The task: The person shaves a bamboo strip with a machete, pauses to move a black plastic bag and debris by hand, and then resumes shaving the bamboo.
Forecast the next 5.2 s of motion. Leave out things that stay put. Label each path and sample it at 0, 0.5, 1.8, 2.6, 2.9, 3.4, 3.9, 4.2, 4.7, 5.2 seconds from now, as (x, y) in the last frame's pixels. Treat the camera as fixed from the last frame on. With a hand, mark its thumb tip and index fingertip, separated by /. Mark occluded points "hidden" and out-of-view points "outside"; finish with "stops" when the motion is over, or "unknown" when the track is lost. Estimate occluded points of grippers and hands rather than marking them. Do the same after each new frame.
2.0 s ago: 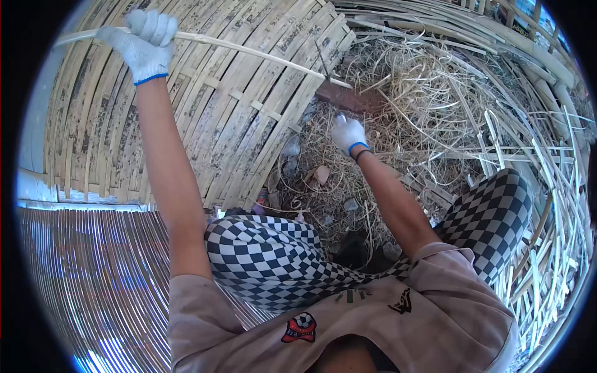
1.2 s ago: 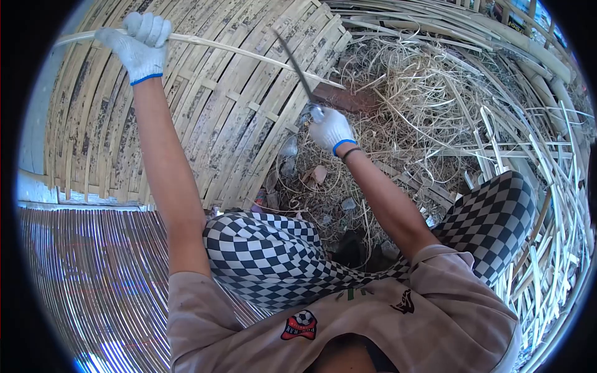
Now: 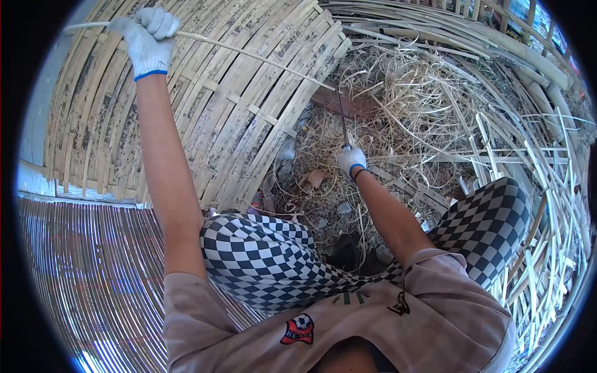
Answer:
long pale bamboo strip: (198, 37) (202, 46) (196, 76) (185, 67) (190, 64) (217, 32) (177, 50) (171, 77) (176, 82) (179, 96)
machete with metal handle: (343, 123) (327, 112) (338, 114) (334, 114) (301, 97) (341, 132) (346, 145) stops
left hand: (102, 26)/(141, 31) (100, 34)/(139, 39) (127, 62)/(139, 62) (128, 51)/(140, 46) (128, 46)/(141, 49) (249, 34)/(250, 40) (123, 26)/(139, 28) (156, 73)/(165, 69) (187, 90)/(192, 77) (165, 91)/(166, 91)
right hand: (341, 155)/(343, 155) (334, 136)/(338, 134) (326, 137)/(327, 133) (325, 136)/(325, 137) (309, 131)/(314, 132) (327, 150)/(336, 147) (305, 128)/(313, 106) (277, 142)/(290, 143) (271, 144)/(268, 139) (280, 123)/(276, 119)

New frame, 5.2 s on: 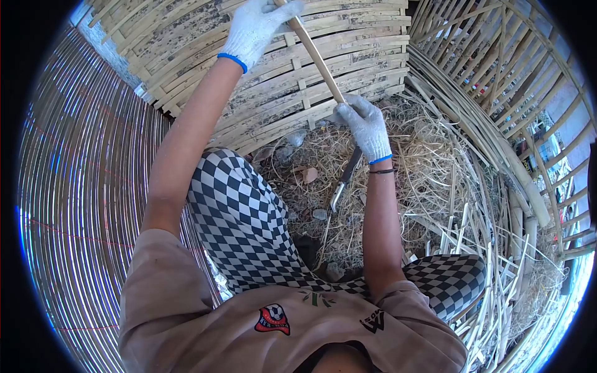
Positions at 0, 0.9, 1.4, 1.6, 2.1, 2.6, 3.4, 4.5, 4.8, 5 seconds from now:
long pale bamboo strip: (294, 21) (260, 44) (232, 24) (279, 17) (420, 32) (432, 65) hidden (397, 86) (399, 92) (401, 96)
black bag: hidden hidden hidden (202, 182) (202, 182) (217, 201) (199, 198) (212, 191) (214, 195) (221, 200)
crumpled black plastic bag: hidden hidden hidden hidden hidden (200, 217) (177, 228) (192, 237) stops
left hand: (294, 6)/(291, 7) outside/(237, 4) outside outside (227, 81)/(210, 64) (205, 225)/(202, 219) (178, 229)/(169, 217) (206, 192)/(201, 186) (221, 219)/(219, 212) (230, 236)/(229, 234)
right hand: (342, 107)/(338, 102) (312, 125)/(317, 126) (338, 67)/(337, 87) (316, 82)/(331, 68) (390, 135)/(391, 159) (405, 193)/(404, 194) (410, 209)/(410, 208) (407, 205)/(401, 207) stops

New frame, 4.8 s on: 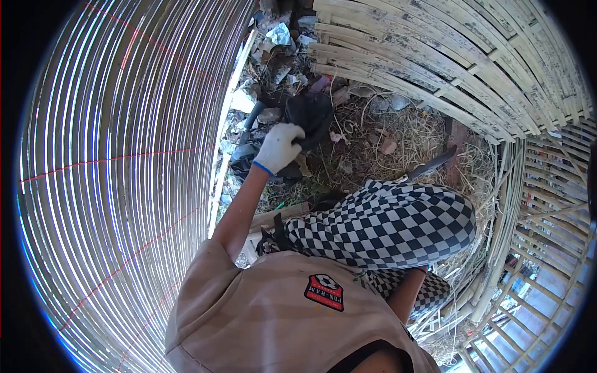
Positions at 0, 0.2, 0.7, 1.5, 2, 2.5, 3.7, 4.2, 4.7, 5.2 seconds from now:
long pale bamboo strip: (508, 177) (506, 182) (509, 179) (529, 192) (530, 210) (529, 203) hidden hidden hidden hidden
black and orange tape measure: hidden hidden hidden hidden (251, 128) (287, 125) hidden hidden hidden hidden
left hand: (298, 147)/(300, 137) (293, 167)/(289, 160) (289, 126)/(288, 105) (294, 118)/(290, 103) (261, 127)/(258, 117) (265, 112)/(295, 115) (346, 169)/(343, 155) (332, 181)/(334, 168) (367, 162)/(372, 146) (392, 184)/(389, 173)
right hand: (440, 245)/(433, 238) (439, 245)/(432, 238) (440, 245)/(432, 239) (448, 236)/(441, 235) (478, 280)/(479, 283) (499, 264)/(511, 273) (456, 316)/(463, 314) (447, 213)/(450, 210) (406, 172)/(418, 175) (471, 219)/(468, 222)

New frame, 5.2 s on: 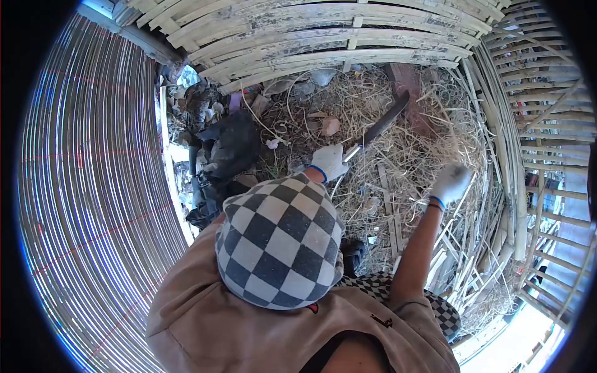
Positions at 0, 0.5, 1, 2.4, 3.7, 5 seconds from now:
machete with metal handle: (375, 131) (372, 132) (344, 130) (224, 117) (235, 127) (261, 120)
left hand: (345, 165)/(338, 155) (344, 169)/(337, 159) (317, 159)/(311, 159) (141, 102)/(142, 100) (151, 116)/(161, 108) (183, 110)/(196, 91)
right hand: (456, 163)/(455, 167) (444, 233)/(441, 234) (455, 244)/(463, 243) (459, 251)/(464, 251) (463, 265)/(467, 268) (496, 41)/(474, 35)

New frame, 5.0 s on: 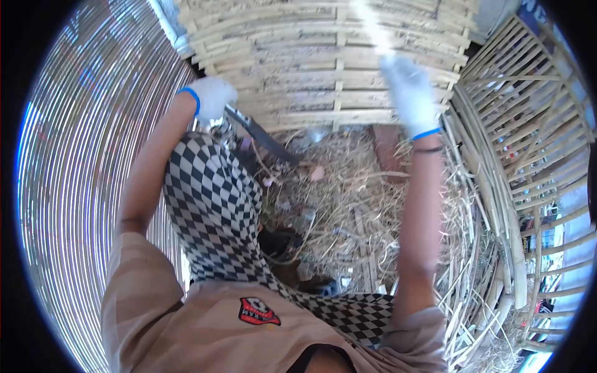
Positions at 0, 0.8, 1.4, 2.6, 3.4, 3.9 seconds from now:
machete with metal handle: (259, 136) (298, 153) (319, 168) (323, 153) (309, 140) (405, 131)
long pale bamboo strip: (372, 26) (325, 6) (360, 47) (348, 76) (361, 45) (406, 61)
left hand: (216, 112)/(225, 106) (263, 131)/(285, 129) (320, 147)/(324, 143) (355, 121)/(344, 122) (378, 61)/(359, 63) (413, 92)/(394, 86)
right hand: (383, 62)/(382, 68) (343, 36)/(326, 57) (363, 79)/(352, 85) (337, 157)/(316, 169) (325, 139)/(322, 134) (353, 118)/(353, 124)

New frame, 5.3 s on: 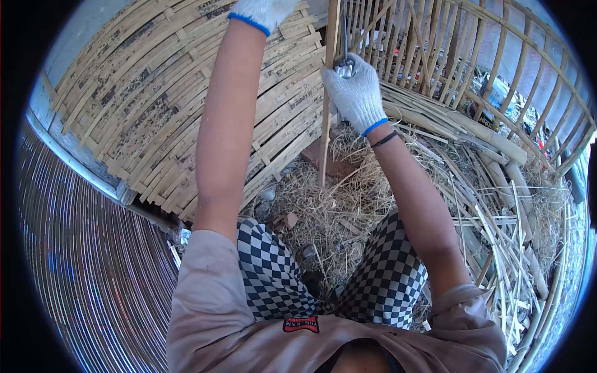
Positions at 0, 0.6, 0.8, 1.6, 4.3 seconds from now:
machete with metal handle: (344, 47) (327, 52) (334, 57) (312, 61) (291, 92)
long pale bamboo strip: (332, 42) (282, 50) (284, 50) (277, 47) (258, 63)
right hand: (324, 72)/(332, 74) (309, 74)/(318, 75) (322, 71)/(328, 77) (316, 73)/(326, 73) (299, 108)/(308, 105)

